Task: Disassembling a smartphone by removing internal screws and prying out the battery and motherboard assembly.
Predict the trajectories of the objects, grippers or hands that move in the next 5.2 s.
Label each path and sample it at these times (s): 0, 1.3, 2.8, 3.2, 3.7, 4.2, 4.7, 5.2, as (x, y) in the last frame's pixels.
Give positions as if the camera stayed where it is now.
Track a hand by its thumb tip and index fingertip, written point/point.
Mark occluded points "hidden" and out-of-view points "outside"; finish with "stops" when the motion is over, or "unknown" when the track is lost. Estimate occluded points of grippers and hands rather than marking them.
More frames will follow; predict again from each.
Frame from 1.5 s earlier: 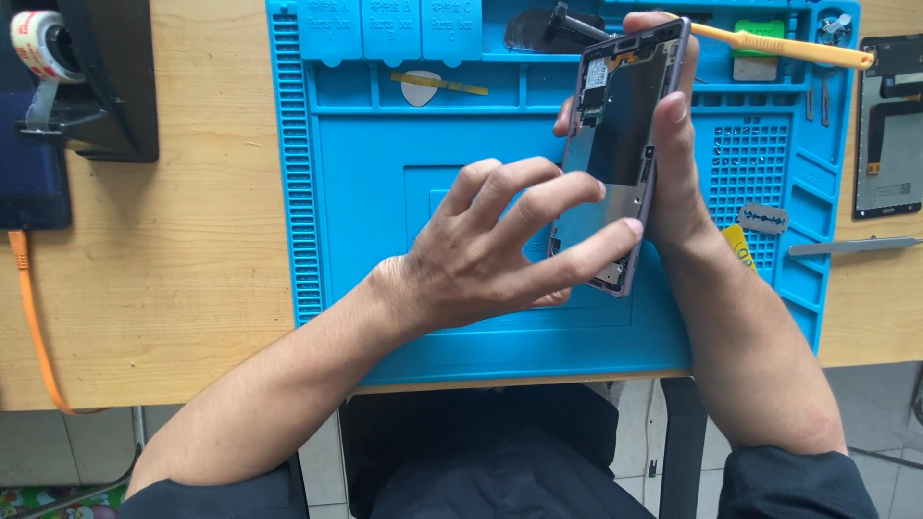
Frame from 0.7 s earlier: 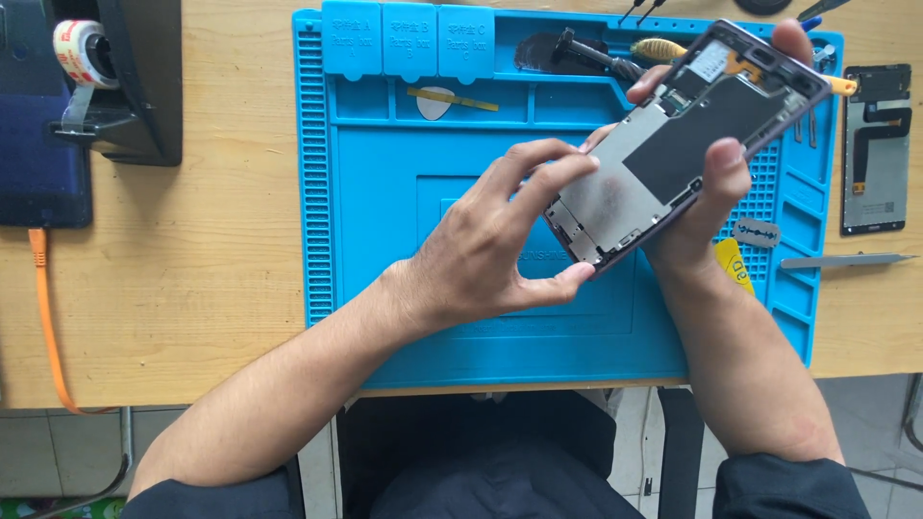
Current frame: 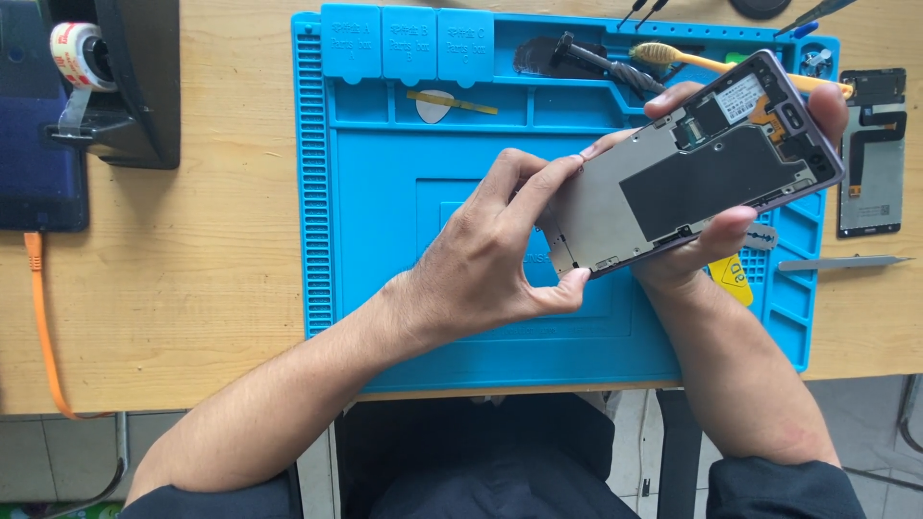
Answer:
purple smartphone body: (689, 167) (559, 188) (546, 196) stops
black precision screwdriver: (617, 69) (617, 69) (686, 148) (685, 151) (666, 183) (673, 146) stops
metal cover plate with black film: (666, 180) (544, 192) (535, 200) stops
left hand: (585, 276)/(581, 154) (527, 243)/(542, 137) (531, 256)/(538, 144) stops
right hand: (747, 218)/(758, 91) (709, 31)/(703, 21) (662, 167)/(752, 125) (660, 169)/(751, 131) (623, 196)/(704, 181) (648, 174)/(726, 115) (631, 183)/(721, 121) (628, 181)/(730, 117)

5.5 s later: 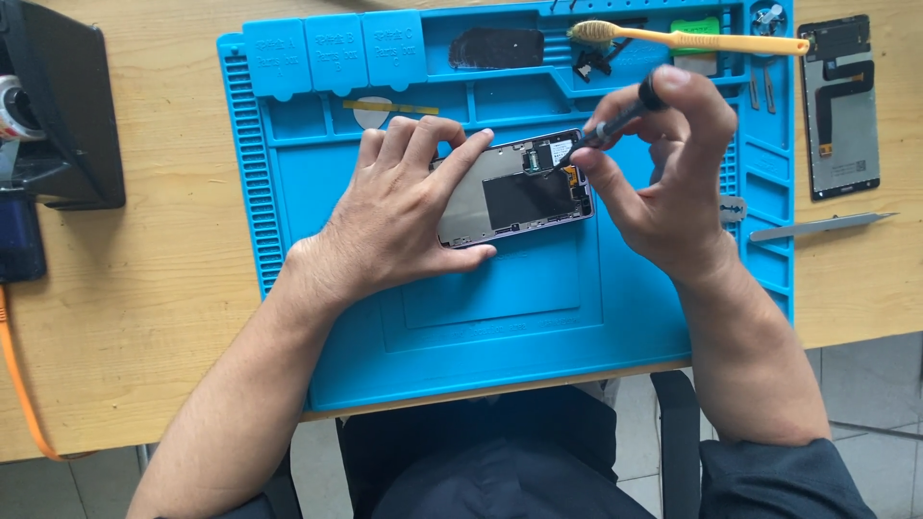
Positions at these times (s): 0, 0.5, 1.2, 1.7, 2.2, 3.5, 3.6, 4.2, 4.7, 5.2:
black precision screwdriver: (611, 125) (617, 140) (638, 119) (638, 134) (632, 128) (639, 116) (640, 114) (812, 60) (791, 85) (776, 90)
metal cover plate with black film: (489, 195) (510, 188) (505, 194) (505, 194) (506, 195) (507, 194) (507, 194) (560, 198) (510, 193) (510, 193)
left hand: (494, 259)/(483, 132) (516, 204)/(509, 190) (498, 186)/(486, 178) (497, 188)/(488, 179) (496, 187)/(486, 179) (495, 187)/(491, 179) (494, 188)/(491, 177) (545, 184)/(529, 175) (681, 121)/(714, 113) (684, 124)/(698, 119)
right hand: (575, 152)/(656, 91) (568, 173)/(703, 89) (597, 149)/(687, 79) (589, 165)/(677, 106) (612, 155)/(673, 97) (600, 156)/(685, 65) (606, 151)/(690, 62) (822, 43)/(892, 5) (811, 51)/(811, 45) (793, 60)/(794, 58)

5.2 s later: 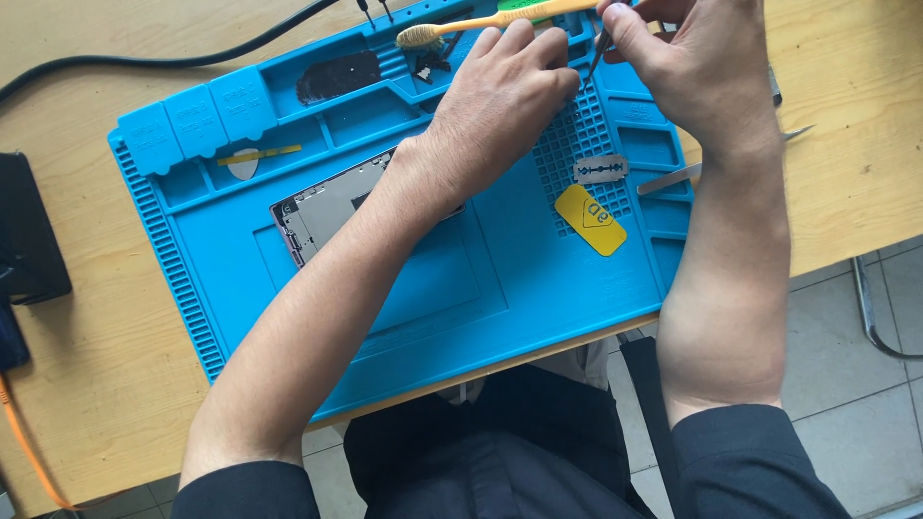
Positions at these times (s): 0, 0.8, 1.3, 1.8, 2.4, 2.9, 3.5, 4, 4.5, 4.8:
black precision screwdriver: (603, 40) (608, 36) (601, 42) (601, 41) (589, 45) (592, 42) (687, 1) (674, 66) (599, 97) (519, 130)
left hand: (554, 93)/(562, 85) (556, 117)/(574, 95) (535, 109)/(560, 91) (550, 125)/(575, 102) (525, 106)/(556, 95) (532, 131)/(568, 106) (523, 120)/(549, 116) (313, 154)/(328, 140) (364, 278)/(312, 150) (364, 252)/(292, 145)
right hand: (602, 8)/(610, 4) (611, 2)/(605, 3) (601, 11)/(609, 6) (599, 23)/(605, 17) (586, 19)/outside (587, 24)/(599, 0) (688, 1)/outside (670, 82)/(677, 56) (543, 59)/(546, 5) (457, 119)/(451, 27)

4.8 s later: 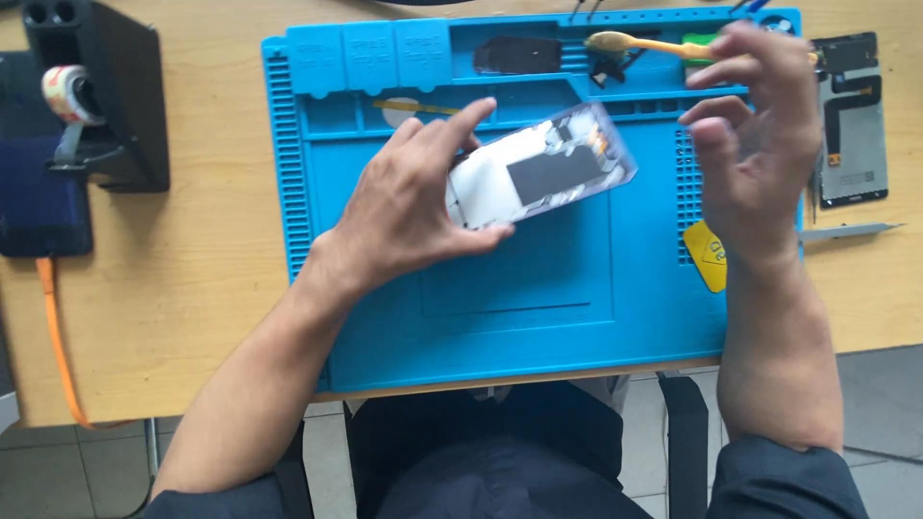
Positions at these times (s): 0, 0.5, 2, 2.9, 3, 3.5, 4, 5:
purple smartphone body: (531, 173) (584, 154) (582, 170) (579, 177) (587, 179) (569, 186) (557, 253) (546, 248)
metal cover plate with black film: (516, 180) (579, 169) (584, 179) (424, 51) (399, 45) (443, 75) stops
left hand: (506, 229)/(488, 106) (548, 279)/(555, 168) (557, 260)/(567, 200) (291, 67)/(307, 56) (297, 51)/(308, 33) (429, 102)/(414, 50) (523, 292)/(560, 180) (518, 298)/(591, 270)
right hand: (699, 129)/(720, 44) (608, 150)/(633, 36) (618, 160)/(612, 54) (617, 145)/(548, 114) (621, 145)/(574, 89) (577, 208)/(589, 79) (576, 252)/(547, 195) (696, 97)/(701, 66)

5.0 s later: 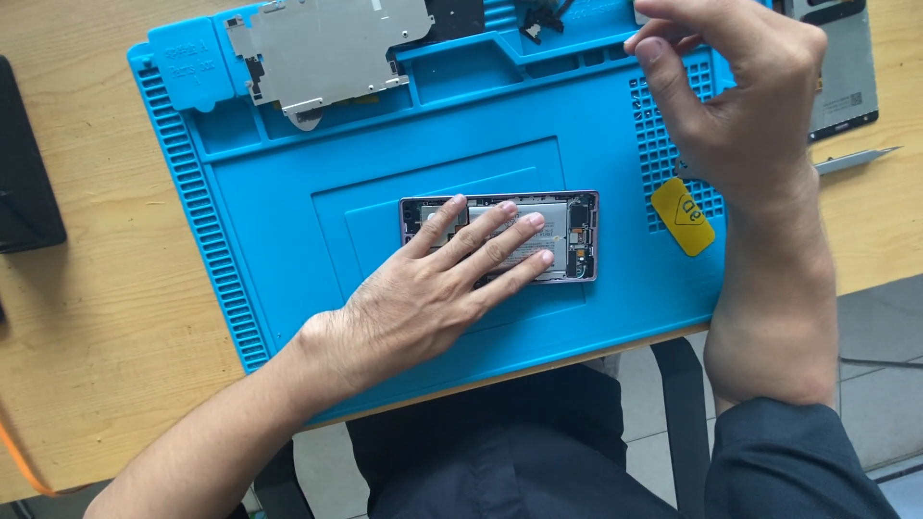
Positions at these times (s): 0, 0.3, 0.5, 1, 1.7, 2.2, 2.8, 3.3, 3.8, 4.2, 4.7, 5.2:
left hand: (479, 295)/(549, 259) (492, 286)/(549, 254) (503, 288)/(560, 261) (509, 293)/(561, 253) (316, 114)/(326, 85) (318, 111)/(336, 94) (445, 286)/(444, 167) (434, 285)/(451, 182) (439, 286)/(447, 175) (437, 285)/(446, 176) (438, 283)/(444, 180) (437, 282)/(452, 175)
right hand: (638, 45)/(640, 6) (637, 41)/(636, 11) (632, 45)/(636, 13) (618, 44)/(621, 16) outside/(865, 300) unknown

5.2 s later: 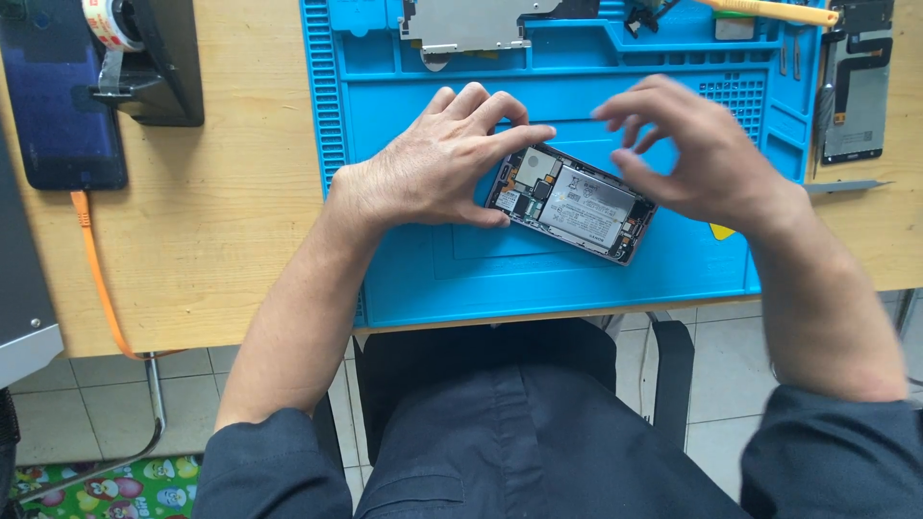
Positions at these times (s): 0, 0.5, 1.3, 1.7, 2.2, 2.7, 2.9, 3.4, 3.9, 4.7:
purple smartphone body: (573, 202) (572, 199) (601, 190) (632, 198) (624, 198) (619, 203) (620, 203) (617, 203) (616, 201) (583, 195)
left hand: (508, 223)/(550, 130) (510, 227)/(546, 135) (545, 160)/(607, 131) (594, 228)/(626, 189) (594, 214)/(613, 174) (575, 210)/(599, 179) (578, 213)/(598, 180) (590, 218)/(600, 180) (590, 213)/(599, 185) (564, 217)/(557, 136)
right hand: (615, 163)/(601, 120) (652, 209)/(655, 197) (619, 243)/(615, 206) (624, 279)/(660, 193) (614, 284)/(652, 192) (610, 282)/(645, 192) (609, 282)/(645, 191) (608, 282)/(642, 192) (610, 280)/(642, 190) (611, 220)/(613, 177)

